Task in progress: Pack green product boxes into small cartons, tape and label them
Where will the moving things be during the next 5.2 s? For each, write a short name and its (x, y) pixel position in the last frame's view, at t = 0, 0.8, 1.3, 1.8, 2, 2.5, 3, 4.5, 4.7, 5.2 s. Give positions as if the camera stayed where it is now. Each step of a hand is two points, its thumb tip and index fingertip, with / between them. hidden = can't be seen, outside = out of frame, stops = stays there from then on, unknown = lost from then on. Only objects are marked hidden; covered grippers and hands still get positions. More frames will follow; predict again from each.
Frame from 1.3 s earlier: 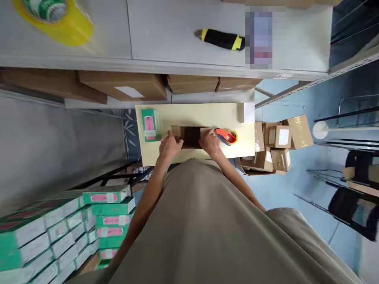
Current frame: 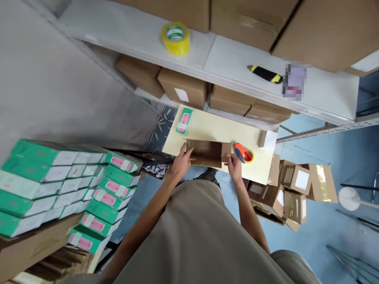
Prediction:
small brown cardboard carton: (206, 153) (61, 243) (60, 239) (66, 237) (63, 239) (60, 247) (56, 249) (61, 247) stops
crumpled paper wad: hidden hidden hidden hidden hidden hidden (0, 263) (53, 245) stops
left hand: (188, 156)/(194, 147) (56, 265)/(43, 266) (55, 260)/(44, 260) (57, 261)/(45, 263) (53, 263)/(44, 264) (60, 259)/(47, 257) (58, 264)/(53, 256) (66, 262)/(53, 255) (64, 263)/(53, 255) (63, 264)/(54, 254)
right hand: (227, 153)/(228, 161) (66, 218)/(90, 208) (61, 221)/(82, 211) (74, 214)/(87, 209) (68, 219)/(83, 213) outside outside/(11, 258) (40, 241)/(48, 232) (48, 230)/(53, 223) (3, 251)/(15, 245)

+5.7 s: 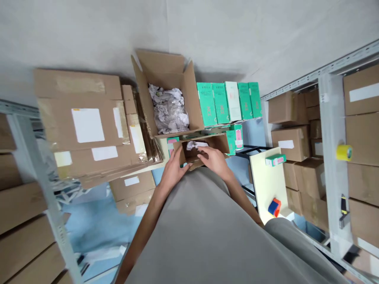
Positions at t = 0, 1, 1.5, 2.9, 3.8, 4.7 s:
small brown cardboard carton: (200, 150) (252, 169) (281, 186) (285, 183) (277, 181) (281, 187)
green and pink product box: (275, 159) (275, 159) (275, 159) hidden (280, 182) (283, 187)
crumpled paper wad: (200, 144) (255, 169) (282, 187) (286, 184) hidden hidden
crumpled paper wad: (190, 146) (246, 162) (279, 178) (285, 176) hidden hidden
left hand: (191, 163)/(182, 146) (241, 168)/(239, 154) (275, 178)/(278, 171) unknown
right hand: (202, 153)/(198, 149) (268, 180)/(263, 183) (290, 202)/(283, 202) (285, 191)/(284, 189) (279, 190)/(280, 186) (283, 199)/(279, 200)

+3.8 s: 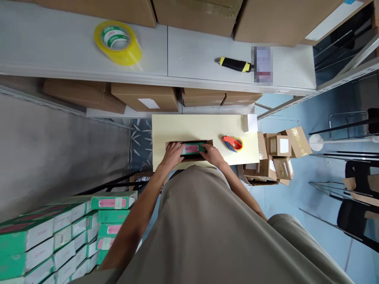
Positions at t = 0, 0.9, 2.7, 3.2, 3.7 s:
small brown cardboard carton: (191, 151) (193, 160) outside stops
green and pink product box: (192, 148) (192, 159) outside stops
left hand: (182, 156)/(187, 144) (173, 171)/(173, 174) outside outside outside
right hand: (202, 152)/(199, 146) (213, 154)/(214, 157) outside outside outside

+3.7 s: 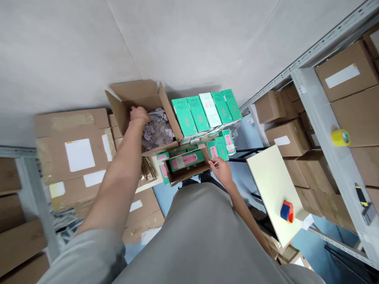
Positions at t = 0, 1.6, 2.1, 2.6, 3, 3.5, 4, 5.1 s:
small brown cardboard carton: (187, 163) (187, 162) (188, 162) (187, 162) (190, 160) (207, 163) (265, 176) (280, 184)
green and pink product box: (187, 159) (184, 160) (185, 160) (183, 161) (184, 161) (204, 160) (267, 170) (286, 181)
crumpled paper wad: hidden (194, 157) (195, 157) (195, 158) (198, 155) (219, 161) (276, 182) (288, 186)
crumpled paper wad: hidden hidden (151, 126) (171, 145) (188, 161) (208, 160) (270, 175) (286, 182)
left hand: (157, 106)/(153, 106) (159, 126)/(156, 124) (166, 121)/(158, 121) unknown
right hand: (209, 161)/(209, 163) (208, 157)/(208, 160) (208, 158)/(208, 161) (209, 158)/(209, 162) (208, 156)/(209, 160) (232, 167)/(231, 173) (279, 192)/(276, 196) (287, 197)/(290, 194)

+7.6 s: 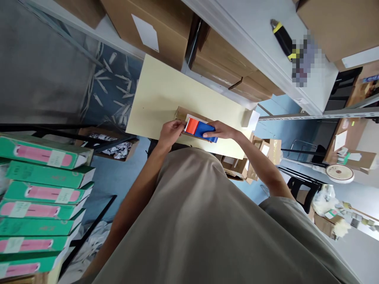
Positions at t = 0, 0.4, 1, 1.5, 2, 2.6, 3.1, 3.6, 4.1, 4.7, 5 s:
orange and blue tape dispenser: (201, 129) (200, 125) (209, 128) (202, 128) (203, 127) (222, 133) (232, 140) (217, 136) (225, 133) stops
left hand: (185, 123)/(186, 126) (176, 118)/(177, 119) (162, 111)/(162, 116) (166, 113)/(165, 117) (172, 117)/(170, 116) (175, 119)/(169, 116) (174, 118)/(168, 115) (175, 118)/(168, 115) (175, 118)/(168, 115) (186, 120)/(176, 123) (182, 119)/(176, 120)
right hand: (202, 138)/(207, 135) (200, 132)/(207, 135) (207, 134)/(218, 136) (199, 132)/(211, 134) (199, 131)/(209, 133) (218, 136)/(224, 141) (229, 142)/(233, 143) (214, 139)/(216, 138) (222, 136)/(223, 134) (205, 129)/(206, 135) (209, 129)/(207, 135)

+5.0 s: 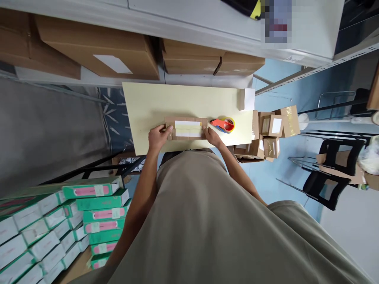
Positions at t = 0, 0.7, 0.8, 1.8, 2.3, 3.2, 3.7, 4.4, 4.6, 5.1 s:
small brown cardboard carton: (187, 129) (182, 128) (182, 125) (179, 121) stops
orange and blue tape dispenser: (223, 125) (223, 125) (223, 125) (222, 124) (221, 151) (217, 169) (216, 165) (218, 139) (217, 137) (214, 137)
left hand: (173, 128)/(170, 131) (167, 141)/(166, 135) (168, 139)/(166, 133) (197, 143)/(192, 140) (219, 159)/(215, 157) (211, 163)/(208, 162) (208, 161)/(206, 162) (189, 138)/(188, 139) (189, 136)/(188, 137) (187, 135)/(184, 133)
right hand: (202, 127)/(203, 134) (198, 143)/(196, 133) (200, 141)/(200, 130) (220, 130)/(221, 126) (221, 154)/(219, 155) (217, 176)/(217, 169) (218, 170)/(219, 165) (215, 145)/(220, 139) (214, 143)/(219, 139) (212, 142)/(218, 140)

